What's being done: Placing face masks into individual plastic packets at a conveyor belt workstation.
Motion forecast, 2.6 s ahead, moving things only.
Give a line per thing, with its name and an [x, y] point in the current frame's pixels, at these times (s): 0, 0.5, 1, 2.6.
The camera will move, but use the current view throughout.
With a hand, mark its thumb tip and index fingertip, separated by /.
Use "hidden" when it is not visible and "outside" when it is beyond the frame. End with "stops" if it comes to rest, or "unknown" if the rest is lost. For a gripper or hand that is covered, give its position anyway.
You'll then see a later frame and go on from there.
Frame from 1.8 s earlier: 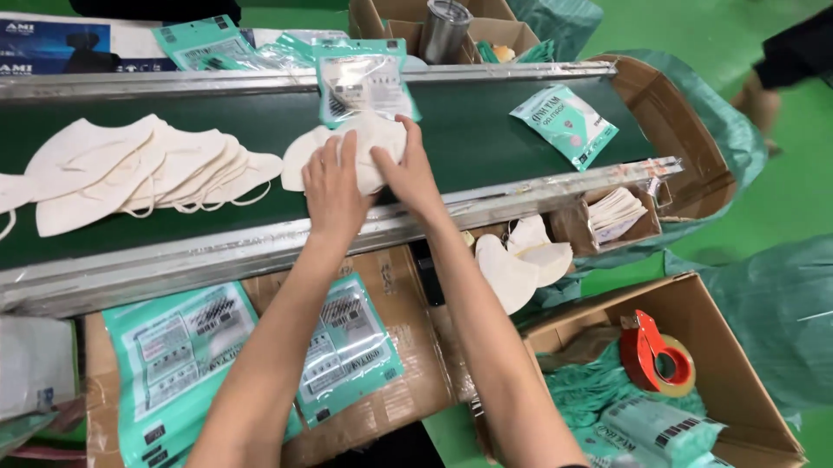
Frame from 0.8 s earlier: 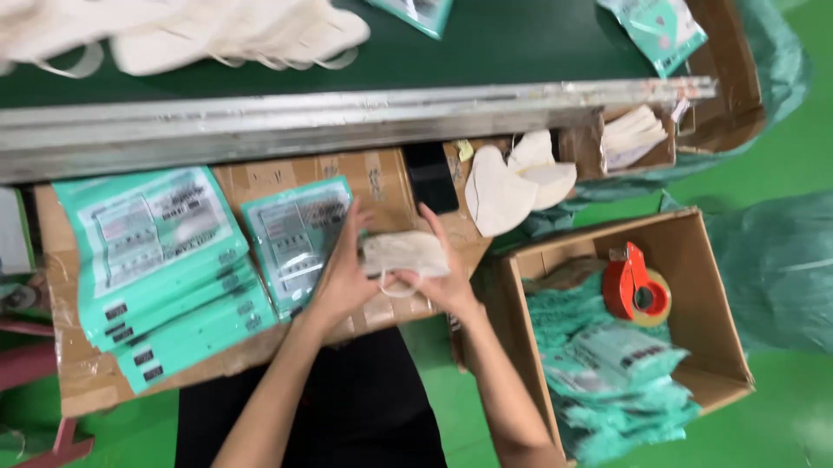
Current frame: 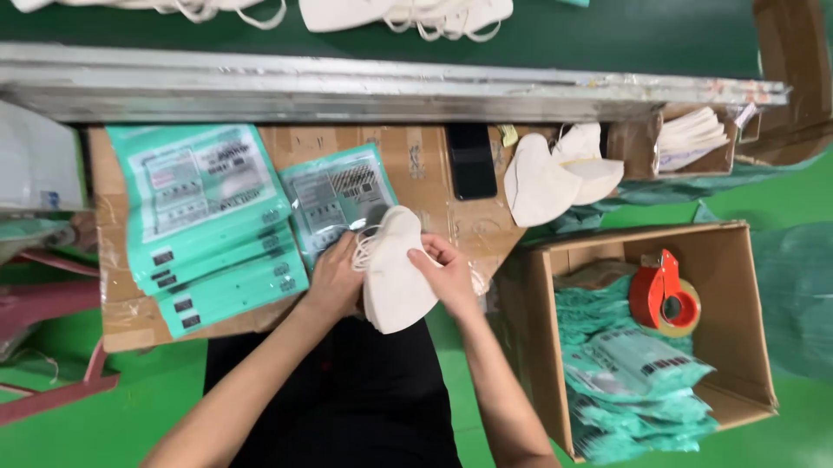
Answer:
stack of white masks: [396, 270] [427, 258] [402, 236] [425, 303]
teal plastic mask packet: [338, 205] [393, 208] [337, 157] [629, 206]
left hand: [365, 280]/[372, 253] [411, 283]/[414, 270] [377, 235]/[362, 218] [403, 269]/[405, 261]
right hand: [418, 252]/[418, 237] [441, 245]/[448, 236] [422, 260]/[416, 245] [444, 264]/[443, 262]

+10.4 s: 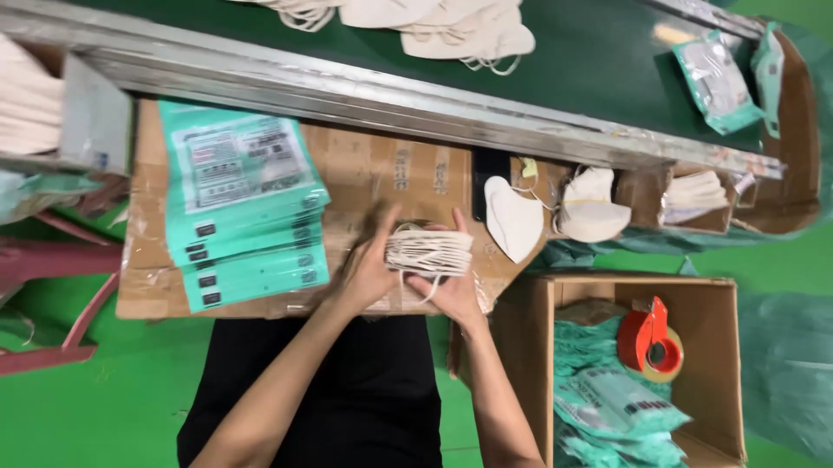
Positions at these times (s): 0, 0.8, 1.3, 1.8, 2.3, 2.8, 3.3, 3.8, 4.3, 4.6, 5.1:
stack of white masks: [428, 251] [324, 215] [374, 231] [363, 212] [385, 250] [412, 299] [407, 286] hidden hidden hidden hidden
stack of white masks: [440, 23] [440, 23] [440, 23] [440, 23] [440, 23] [440, 23] [440, 23] outside [430, 162] [435, 260] [455, 294]
teal plastic mask packet: [242, 169] [226, 156] [322, 143] [261, 149] [396, 248] [410, 285] [405, 269] [659, 46] stops
single white folded mask: [513, 218] [513, 218] [513, 218] [513, 218] [513, 218] [513, 218] [513, 218] [513, 218] [540, 215] [525, 210] [532, 224]
left hand: [417, 276]/[396, 206] [265, 194]/[265, 193] [348, 271]/[358, 248] [334, 234]/[317, 213] [393, 289]/[384, 232] [351, 251]/[348, 247] [393, 252]/[390, 246] [293, 9]/outside [402, 189]/[445, 154] [412, 288]/[461, 248] [412, 313]/[457, 269]
right hand: [407, 279]/[456, 211] [342, 196]/[342, 186] [387, 222]/[394, 204] [401, 246]/[393, 222] [430, 267]/[434, 251] [484, 243]/[485, 245] [440, 254]/[442, 249] [555, 136]/[569, 115] [569, 221]/[575, 211] [553, 207]/[567, 184] [463, 205]/[504, 174]

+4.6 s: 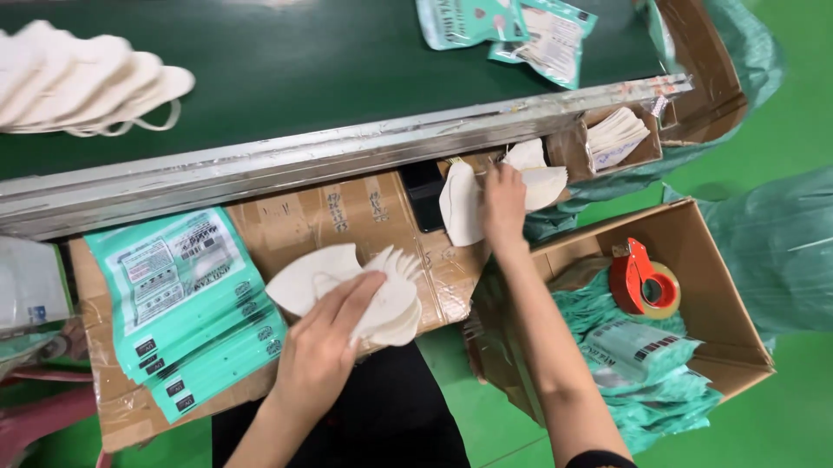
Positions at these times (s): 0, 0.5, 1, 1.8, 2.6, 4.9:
stack of white masks: [349, 294] [382, 317] [390, 309] [376, 286] [386, 256] hidden
left hand: [350, 323]/[376, 272] [360, 346]/[382, 292] [368, 338]/[394, 288] [387, 335]/[335, 252] [330, 309]/[316, 273] unknown
right hand: [486, 192]/[491, 167] [403, 219]/[430, 177] [436, 225]/[450, 190] [376, 319]/[393, 232] [405, 256]/[407, 239] unknown

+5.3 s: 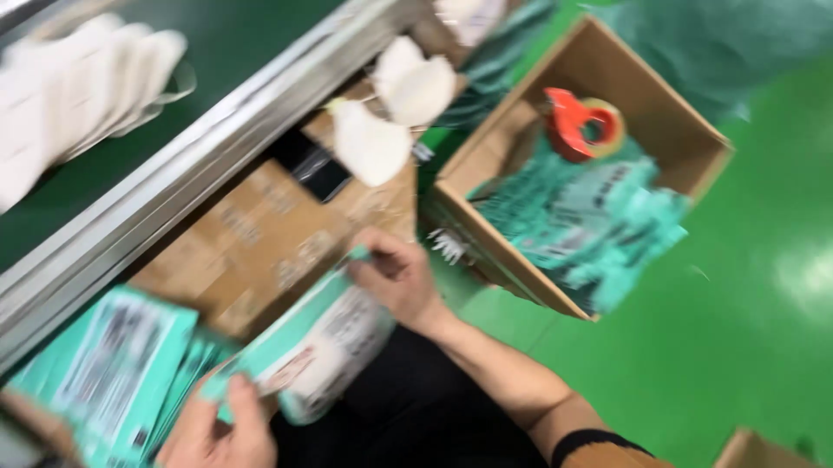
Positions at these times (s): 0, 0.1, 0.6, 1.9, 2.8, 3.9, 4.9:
stack of white masks: [332, 351] [331, 363] [331, 333] [308, 311] hidden hidden hidden
stack of white masks: [85, 91] [85, 91] [85, 91] [85, 91] [255, 279] [258, 233] [173, 360]
teal plastic mask packet: [312, 344] [312, 354] [310, 332] [278, 321] outside stops
teal plastic mask packet: [111, 371] [111, 371] [111, 371] [111, 371] [111, 371] [49, 378] [127, 255]
left hand: [240, 374]/[229, 364] [240, 376]/[226, 368] [280, 316]/[273, 313] [226, 302]/[207, 284] [258, 288]/[236, 257] [153, 382]/[114, 370] [167, 419]/[142, 428]
right hand: [348, 274]/[347, 264] [339, 271]/[341, 266] [321, 279]/[325, 274] [312, 208]/[305, 202] [283, 256]/[252, 213] [297, 208]/[282, 201] [208, 301]/[199, 279]

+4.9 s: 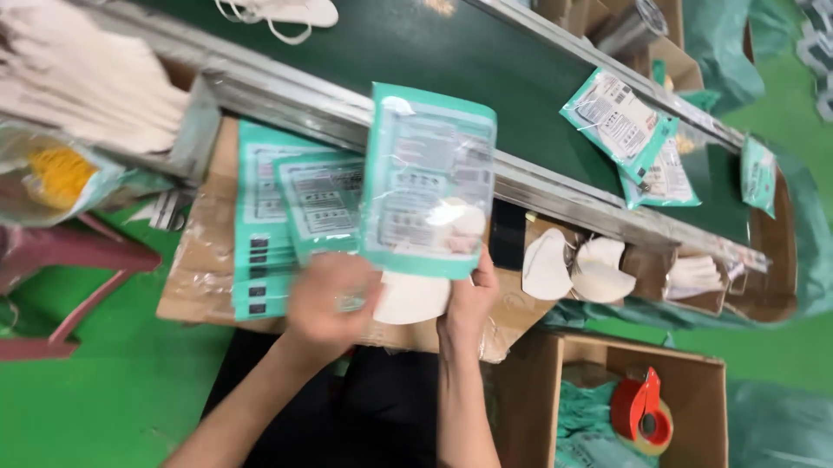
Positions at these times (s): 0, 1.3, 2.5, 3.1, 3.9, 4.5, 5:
stack of white masks: [427, 266] [478, 334] hidden hidden hidden hidden hidden
stack of white masks: [276, 13] [276, 13] [398, 53] [478, 288] [499, 288] [456, 303] [474, 299]
teal plastic mask packet: [427, 182] [449, 321] [617, 143] stops
teal plastic mask packet: [323, 205] [323, 205] [323, 205] [323, 205] [393, 200] [415, 230] [444, 242]
left hand: [388, 291]/[386, 281] [411, 289]/[410, 283] [429, 102]/[441, 80] [453, 324]/[455, 234] [419, 243]/[424, 235] [421, 290]/[432, 281] [454, 309]/[462, 299]
right hand: [447, 255]/[454, 239] [515, 295]/[517, 292] [511, 229]/[548, 194] [460, 306]/[491, 262] [504, 305]/[508, 292] [468, 299]/[471, 282] [475, 295]/[485, 287]

